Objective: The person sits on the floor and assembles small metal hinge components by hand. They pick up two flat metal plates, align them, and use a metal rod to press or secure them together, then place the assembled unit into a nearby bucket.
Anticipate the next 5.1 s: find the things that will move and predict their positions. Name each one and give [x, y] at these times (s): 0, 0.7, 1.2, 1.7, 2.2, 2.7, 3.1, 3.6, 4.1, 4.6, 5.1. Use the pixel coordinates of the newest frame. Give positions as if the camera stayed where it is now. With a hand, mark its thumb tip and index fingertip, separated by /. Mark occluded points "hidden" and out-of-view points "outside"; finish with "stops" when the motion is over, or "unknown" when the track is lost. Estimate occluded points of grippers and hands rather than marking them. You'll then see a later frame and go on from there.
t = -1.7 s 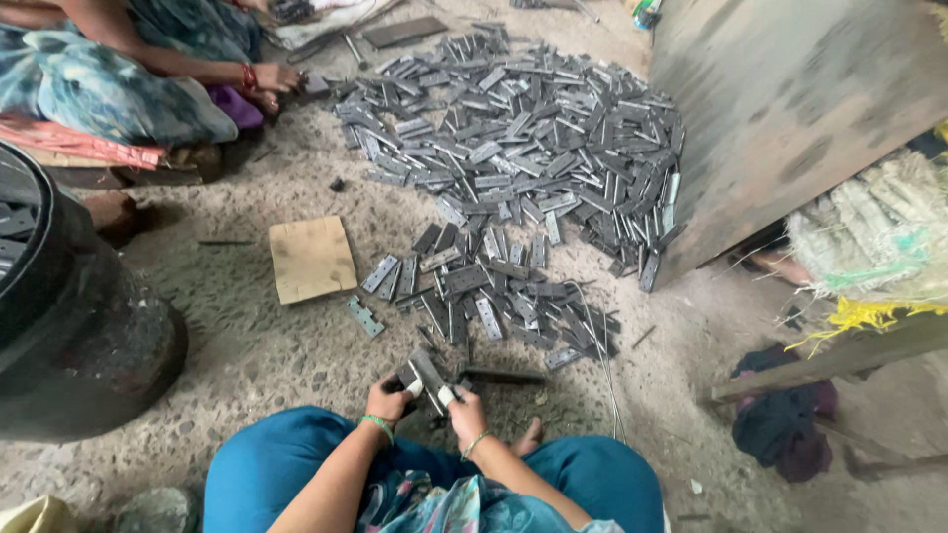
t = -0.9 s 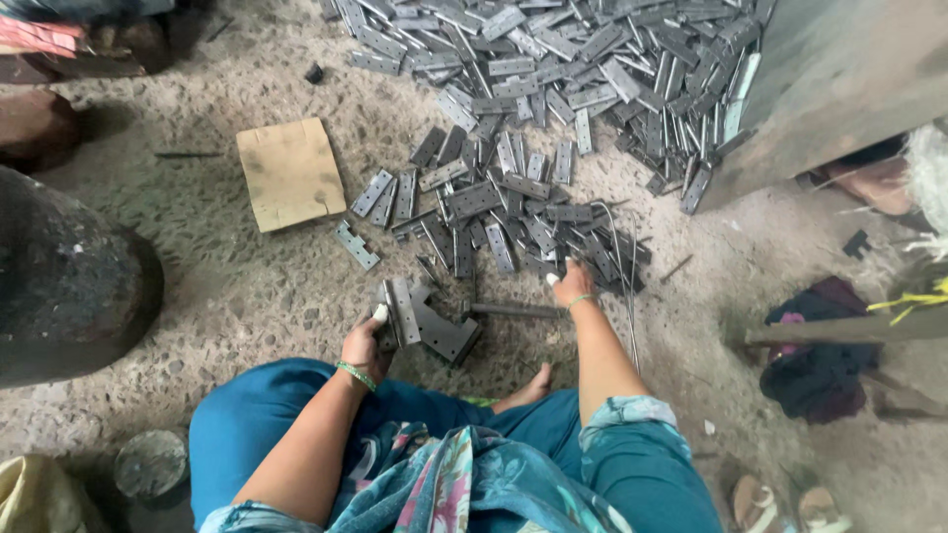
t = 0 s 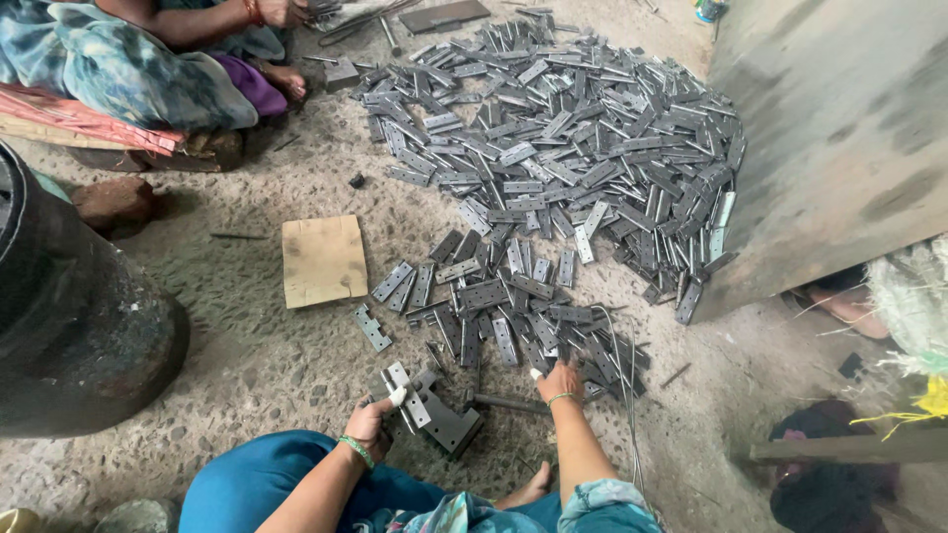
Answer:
stack of metal hinges: [404, 395] [405, 398] [406, 387] [408, 396] [413, 404] [400, 397] [403, 390] [394, 395] [400, 391] [378, 383] [375, 378]
grey metal hinge: [541, 360] [528, 369] [487, 381] [432, 395] [435, 409] hidden hidden hidden hidden hidden hidden
grey metal hinge: [505, 342] [505, 342] [505, 342] [505, 342] [505, 342] [505, 342] [505, 339] [506, 326] [452, 362] [458, 393] [450, 390]
left hand: [398, 395]/[401, 389] [398, 394]/[405, 387] [411, 402]/[406, 387] [425, 412]/[417, 401] [415, 416]/[411, 400] [412, 406]/[406, 392] [410, 406]/[406, 393] [402, 394]/[398, 381] [414, 366]/[411, 362] [399, 367]/[399, 373] [377, 374]/[365, 367]
right hand: [535, 373]/[559, 363] [534, 373]/[568, 360] [496, 390]/[494, 372] [439, 424]/[449, 408] [443, 427]/[450, 418] [484, 362]/[490, 353] [502, 363]/[514, 342] [509, 347]/[518, 333] [477, 364]/[468, 363] [468, 413]/[466, 406] [463, 413]/[466, 406]

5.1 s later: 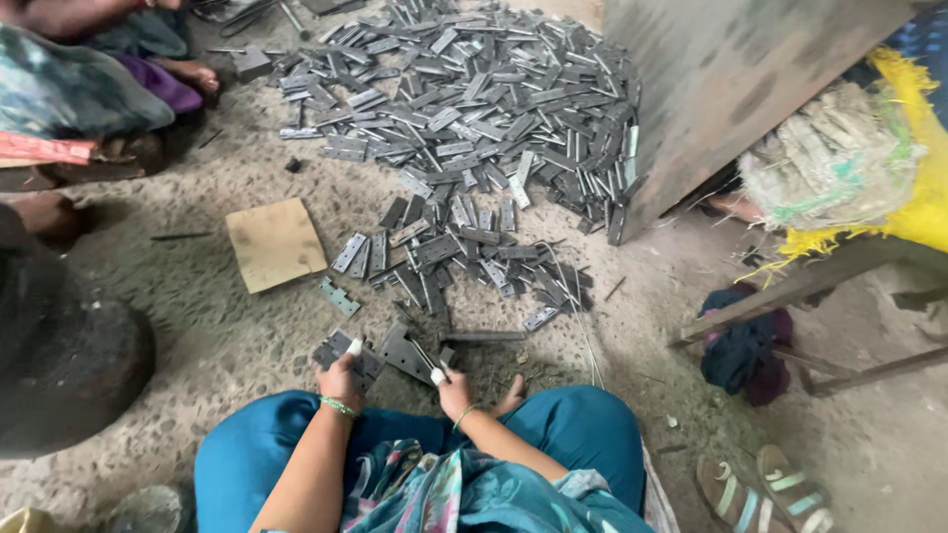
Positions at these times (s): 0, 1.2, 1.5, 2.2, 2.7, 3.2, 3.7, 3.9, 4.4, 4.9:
stack of metal hinges: [348, 358] [379, 364] [382, 366] [376, 367] [362, 360] [372, 359] [363, 356] [363, 360] [359, 365] [380, 358]
grey metal hinge: [422, 357] [410, 363] [410, 362] [391, 353] hidden hidden hidden hidden hidden hidden
grey metal hinge: [432, 292] [432, 292] [432, 292] [432, 292] [432, 292] [434, 296] [442, 327] [442, 331] [436, 365] [402, 361]
left hand: [349, 353]/[336, 350] [393, 377]/[378, 361] [394, 379]/[382, 361] [370, 357]/[370, 350] [378, 362]/[371, 351] [384, 369]/[373, 359] [378, 362]/[370, 353] [375, 363]/[368, 356] [367, 363]/[359, 356] [386, 358]/[383, 346]
right hand: [438, 375]/[439, 369] [428, 381]/[422, 369] [428, 376]/[418, 372] [412, 368]/[407, 356] [440, 324]/[442, 309] [434, 319]/[451, 301] [458, 335]/[447, 333] [459, 342]/[453, 346] [454, 379]/[452, 367] [411, 380]/[410, 365]

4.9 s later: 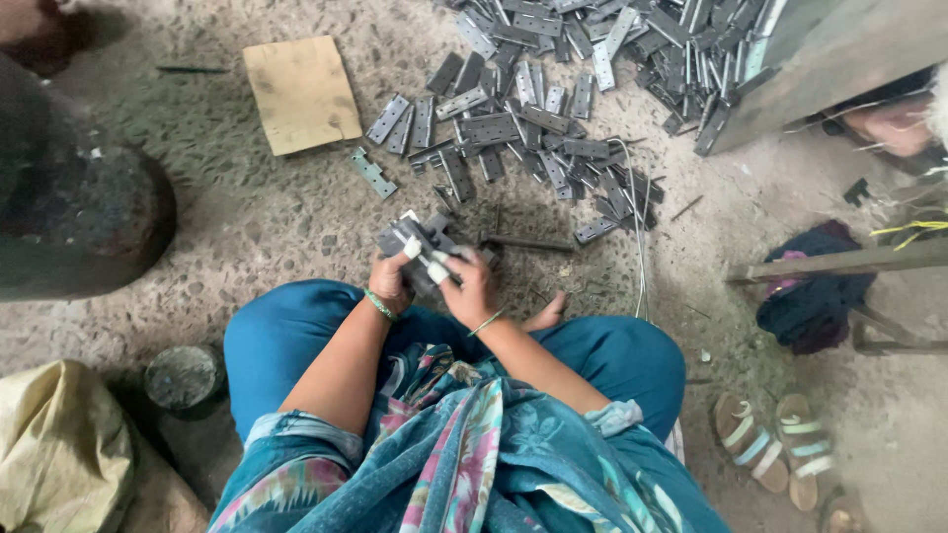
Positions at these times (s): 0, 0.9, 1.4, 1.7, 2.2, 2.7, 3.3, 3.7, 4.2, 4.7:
stack of metal hinges: [410, 246] [402, 257] [403, 256] [403, 252] [391, 243] [386, 242] [381, 246] [381, 248] [380, 235] [374, 242]
grey metal hinge: [595, 230] [600, 231] [607, 225] [563, 208] [464, 259] [468, 253] [462, 246] [455, 259] [461, 254] [430, 243]
left hand: [417, 247]/[414, 232] [405, 250]/[408, 240] [407, 249]/[410, 237] [411, 244]/[408, 229] [397, 237]/[392, 222] [391, 241]/[385, 228] [387, 243]/[380, 231] [390, 248]/[376, 236] [396, 230]/[382, 224] [391, 238]/[375, 228]
right hand: [442, 275]/[443, 258] [586, 224]/[622, 227] [591, 227]/[604, 233] [575, 211]/[564, 208] [478, 275]/[468, 272] [478, 280]/[477, 267] [477, 277]/[471, 266] [466, 288]/[464, 273] [469, 266]/[482, 250] [468, 257]/[473, 236]

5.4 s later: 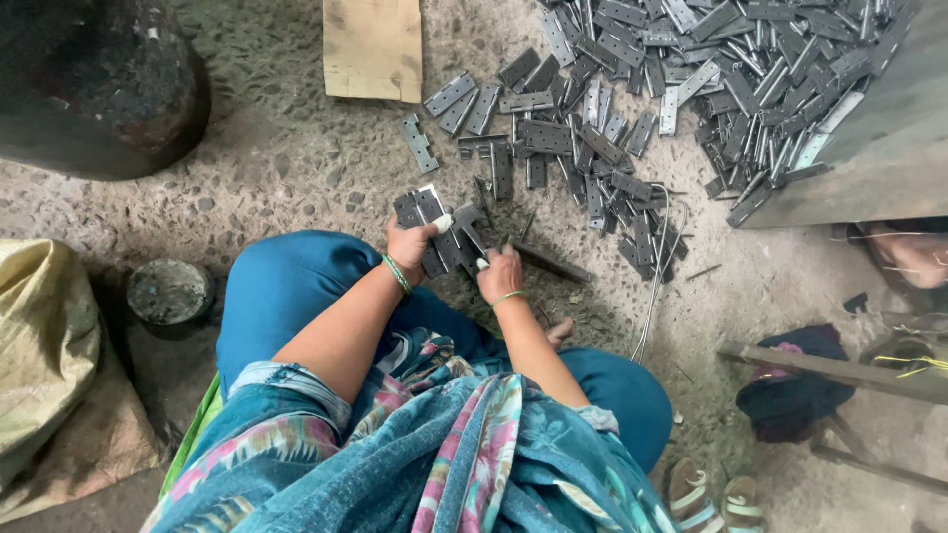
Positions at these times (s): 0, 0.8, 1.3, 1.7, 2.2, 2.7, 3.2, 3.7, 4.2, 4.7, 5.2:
stack of metal hinges: [428, 224] [425, 219] [426, 222] [426, 222] [435, 228] [426, 225] [424, 217] [429, 226] [430, 219] [448, 223] [450, 229]
grey metal hinge: [470, 241] [497, 231] [499, 258] [513, 263] [527, 227] [490, 247] [490, 233] [477, 252] [487, 248] [478, 244] [490, 240]
left hand: [440, 226]/[430, 209] [435, 222]/[416, 206] [439, 226]/[426, 208] [442, 224]/[432, 210] [450, 230]/[445, 219] [442, 219]/[431, 209] [437, 219]/[428, 210] [447, 224]/[433, 207] [446, 226]/[398, 201] [466, 241]/[442, 203] [468, 241]/[447, 204]
right hand: [487, 265]/[490, 252] [507, 266]/[508, 252] [495, 285]/[511, 270] [521, 280]/[512, 271] [540, 248]/[532, 241] [499, 267]/[492, 260] [491, 271]/[490, 261] [490, 272]/[488, 265] [499, 265]/[496, 266] [491, 260]/[484, 257] [505, 259]/[500, 256]

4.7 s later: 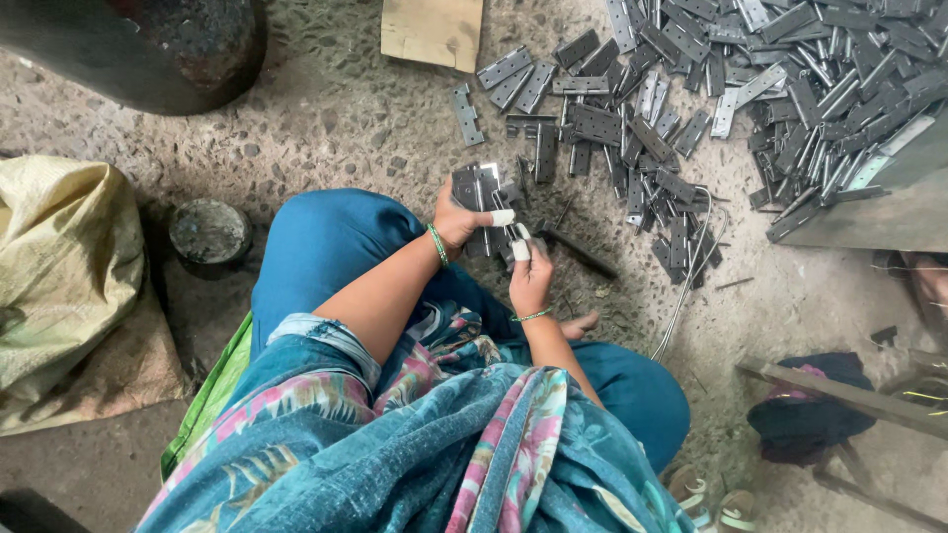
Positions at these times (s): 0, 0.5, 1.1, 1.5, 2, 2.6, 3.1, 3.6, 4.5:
stack of metal hinges: [483, 200] [484, 206] [490, 208] [493, 212] [471, 198] [492, 189] [507, 208] stops
long steel bolt rod: [579, 253] [579, 253] [579, 253] [579, 253] [579, 253] [565, 250] [627, 210] [546, 210] [538, 215]
grey metal hinge: [511, 225] [523, 223] [524, 227] [524, 203] hidden hidden hidden hidden hidden
left hand: [500, 221]/[479, 179] [502, 221]/[485, 180] [498, 222]/[489, 186] [487, 201]/[489, 184] [485, 204]/[485, 193] [506, 209]/[493, 174] [518, 219]/[512, 190] [503, 224]/[513, 201] [507, 226]/[509, 197]
right hand: [523, 243]/[515, 240] [536, 244]/[530, 240] [539, 239]/[525, 240] [527, 241]/[530, 230] [587, 263]/[594, 236] [583, 266]/[586, 247] [605, 251]/[604, 238] [549, 259]/[539, 255] [543, 255]/[535, 252]

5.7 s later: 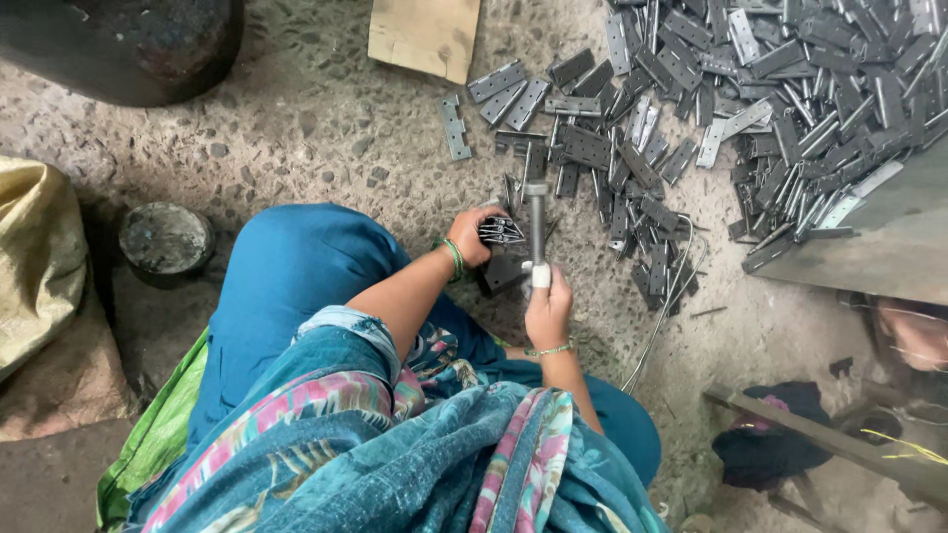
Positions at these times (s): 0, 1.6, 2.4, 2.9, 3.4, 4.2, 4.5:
stack of metal hinges: [501, 232] outside hidden hidden hidden hidden hidden
long steel bolt rod: [538, 234] [567, 270] [572, 253] stops
grey metal hinge: hidden hidden [633, 219] [633, 219] [631, 220] [637, 258] [616, 221]
left hand: [488, 246]/[504, 220] outside [444, 230]/[455, 190] [454, 217]/[467, 182] [451, 220]/[464, 197] [458, 221]/[474, 199] [484, 228]/[491, 205]
right hand: [540, 273]/[529, 270] [575, 270]/[591, 258] [564, 297]/[567, 281] [607, 279]/[616, 266] [611, 241]/[631, 228] [616, 253]/[612, 252] [605, 244]/[600, 230]

